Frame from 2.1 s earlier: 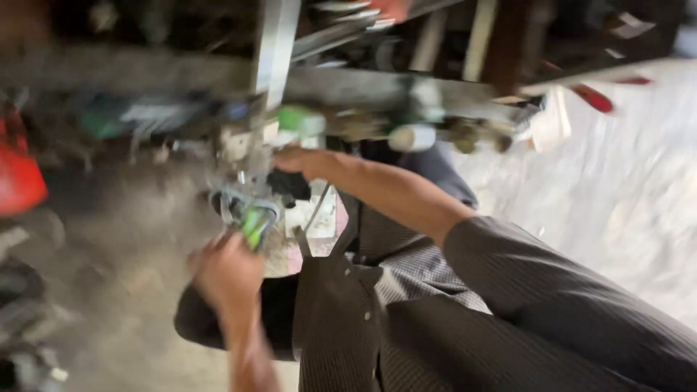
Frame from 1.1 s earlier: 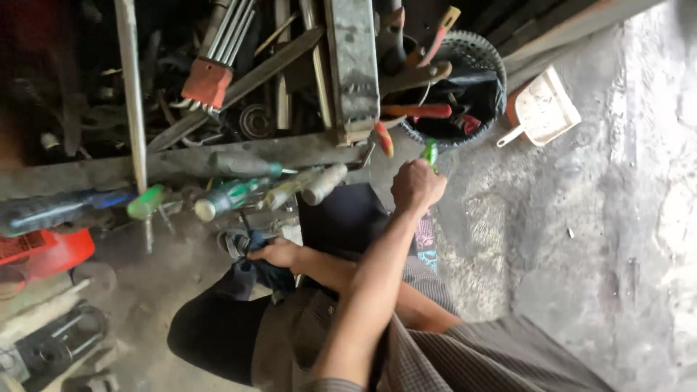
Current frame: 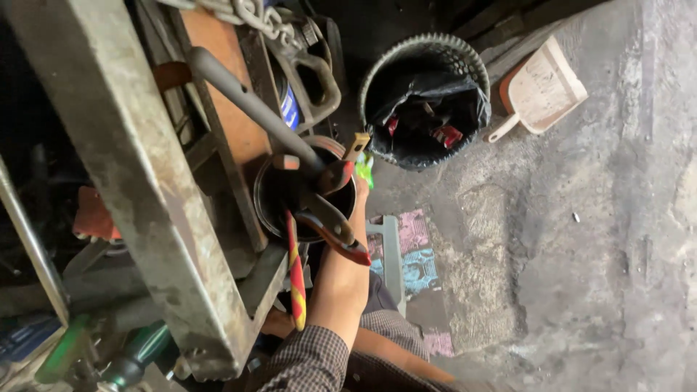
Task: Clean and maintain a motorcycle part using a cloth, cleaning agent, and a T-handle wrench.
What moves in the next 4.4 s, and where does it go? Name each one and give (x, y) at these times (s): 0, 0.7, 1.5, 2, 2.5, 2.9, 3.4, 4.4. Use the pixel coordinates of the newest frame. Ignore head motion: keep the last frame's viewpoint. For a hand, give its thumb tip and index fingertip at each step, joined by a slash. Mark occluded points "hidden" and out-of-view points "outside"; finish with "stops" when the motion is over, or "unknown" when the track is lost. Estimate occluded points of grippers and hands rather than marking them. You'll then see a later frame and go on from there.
green plastic sachet: (365, 170) (333, 119) hidden hidden hidden hidden hidden hidden
dark blue cloth: hidden (246, 272) (299, 329) (289, 302) (284, 317) (235, 312) (264, 335) (266, 375)
T-handle socket wrench: hidden hidden (288, 331) (294, 324) (275, 326) (260, 336) (238, 334) (218, 349)
left hand: (374, 154)/(366, 144) (384, 257)/(370, 235) (314, 368)/(323, 361) (310, 359)/(318, 349) (304, 353)/(310, 346) (297, 372)/(302, 359) (251, 334)/(268, 320) (224, 344)/(220, 320)
right hand: (416, 241)/(410, 238) (228, 249)/(240, 243) (280, 323)/(288, 325) (267, 302)/(278, 300) (261, 317)/(273, 314) (215, 306)/(227, 309) (256, 345)/(263, 328) (248, 378)/(259, 364)

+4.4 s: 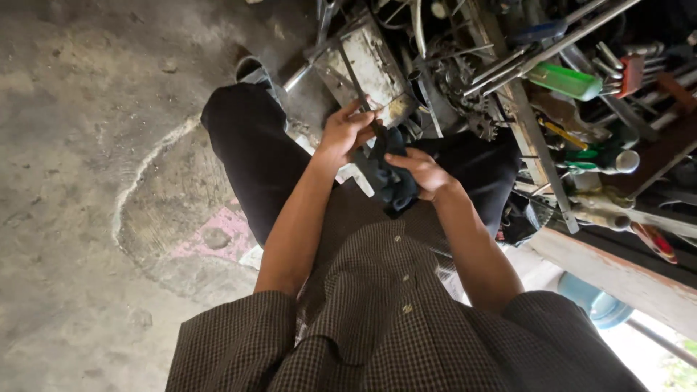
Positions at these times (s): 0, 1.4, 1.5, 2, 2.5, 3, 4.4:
dark blue cloth: (390, 172) (391, 147) (394, 144) (406, 150) (436, 155) (405, 159) (371, 169)
T-handle socket wrench: (368, 111) (349, 116) (352, 106) (354, 111) (368, 115) (371, 124) (381, 128)
left hand: (369, 116)/(369, 102) (378, 119)/(370, 116) (374, 119)/(369, 119) (371, 116)/(373, 115) (377, 125)/(378, 115) (370, 125)/(375, 121) (384, 164)/(370, 156)
right hand: (388, 156)/(382, 160) (389, 159)/(397, 142) (394, 163)/(401, 143) (397, 155)/(414, 148) (435, 151)/(426, 163) (391, 167)/(399, 157) (371, 146)/(361, 153)

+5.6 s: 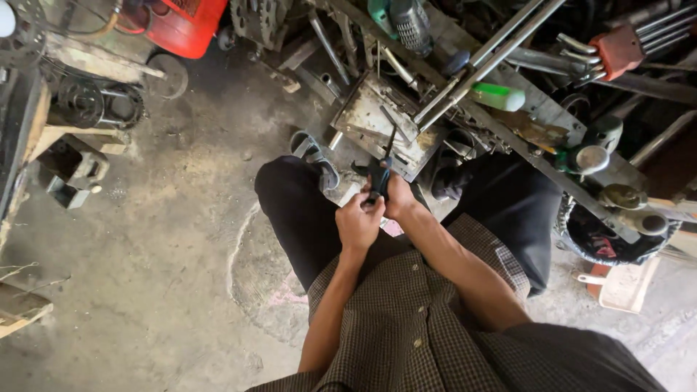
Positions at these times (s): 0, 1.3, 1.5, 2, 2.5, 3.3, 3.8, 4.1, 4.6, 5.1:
dark blue cloth: (376, 180) (383, 133) (393, 132) (361, 150) (361, 172) (392, 210) (384, 204) (411, 180) (395, 188) (402, 186)
T-handle socket wrench: (383, 169) (376, 177) (382, 177) (361, 172) (362, 173) (341, 180) (326, 176) (327, 190) (321, 182) (338, 183)
left hand: (382, 199)/(371, 196) (368, 230)/(376, 248) (369, 231)/(371, 251) (370, 227)/(379, 241) (305, 193)/(319, 179) (308, 155)/(311, 153) (301, 168)/(335, 164) (280, 179)/(313, 175) (285, 176)/(316, 174) (332, 169)/(348, 175)
right hand: (385, 163)/(372, 173) (388, 116)/(368, 124) (399, 114)/(387, 125) (363, 142)/(355, 151) (362, 173)/(356, 176) (389, 221)/(392, 209) (382, 213)/(389, 194) (415, 176)/(407, 176) (400, 184)/(391, 188) (400, 186)/(410, 186)

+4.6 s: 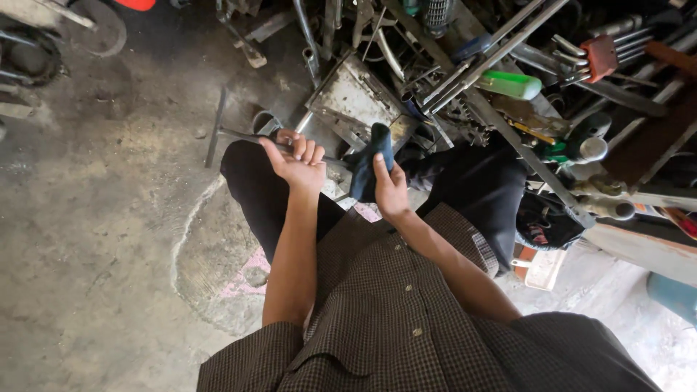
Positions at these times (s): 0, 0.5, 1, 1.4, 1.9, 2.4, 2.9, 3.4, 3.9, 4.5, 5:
dark blue cloth: (371, 162) (379, 161) (385, 130) (378, 145) (386, 153) (402, 158) (393, 151) (399, 143) (398, 136) (394, 156) (402, 180)
T-handle socket wrench: (296, 150) (313, 154) (352, 154) (371, 181) (371, 152) (366, 169) (373, 158) (369, 164) (369, 162) (375, 170) (381, 176)
left hand: (256, 141)/(291, 141) (309, 138)/(324, 146) (354, 166)/(350, 163) (369, 171)/(371, 160) (365, 172)/(380, 189) (364, 164)/(372, 180) (372, 168)/(378, 165) (372, 164)/(374, 172) (367, 164)/(371, 171) (367, 163)/(371, 172) (363, 155)/(389, 165)
right hand: (377, 158)/(368, 163) (378, 160)/(385, 163) (413, 107)/(384, 120) (383, 139)/(370, 137) (387, 159)/(382, 163) (410, 144)/(398, 155) (405, 140)/(390, 147) (420, 115)/(403, 130) (393, 134)/(396, 139) (417, 134)/(391, 143) (411, 153)/(384, 174)

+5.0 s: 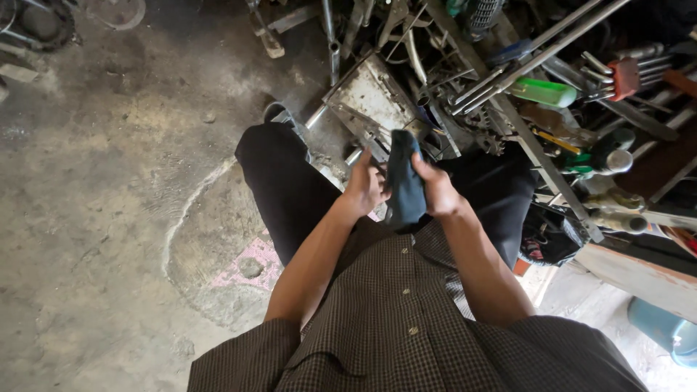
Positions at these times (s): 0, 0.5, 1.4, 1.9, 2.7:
dark blue cloth: (405, 180) (395, 192) (400, 196) (365, 167) (368, 157)
T-handle socket wrench: (383, 174) (337, 140) (269, 119) (275, 133) (275, 141)
left hand: (367, 152)/(391, 166) (318, 127)/(339, 133) (248, 119)/(280, 125) (253, 134)/(294, 147) (256, 150)/(299, 155)
right hand: (417, 154)/(388, 172) (410, 159)/(390, 171) (409, 170)/(402, 177) (386, 141)/(370, 152) (382, 140)/(367, 142)

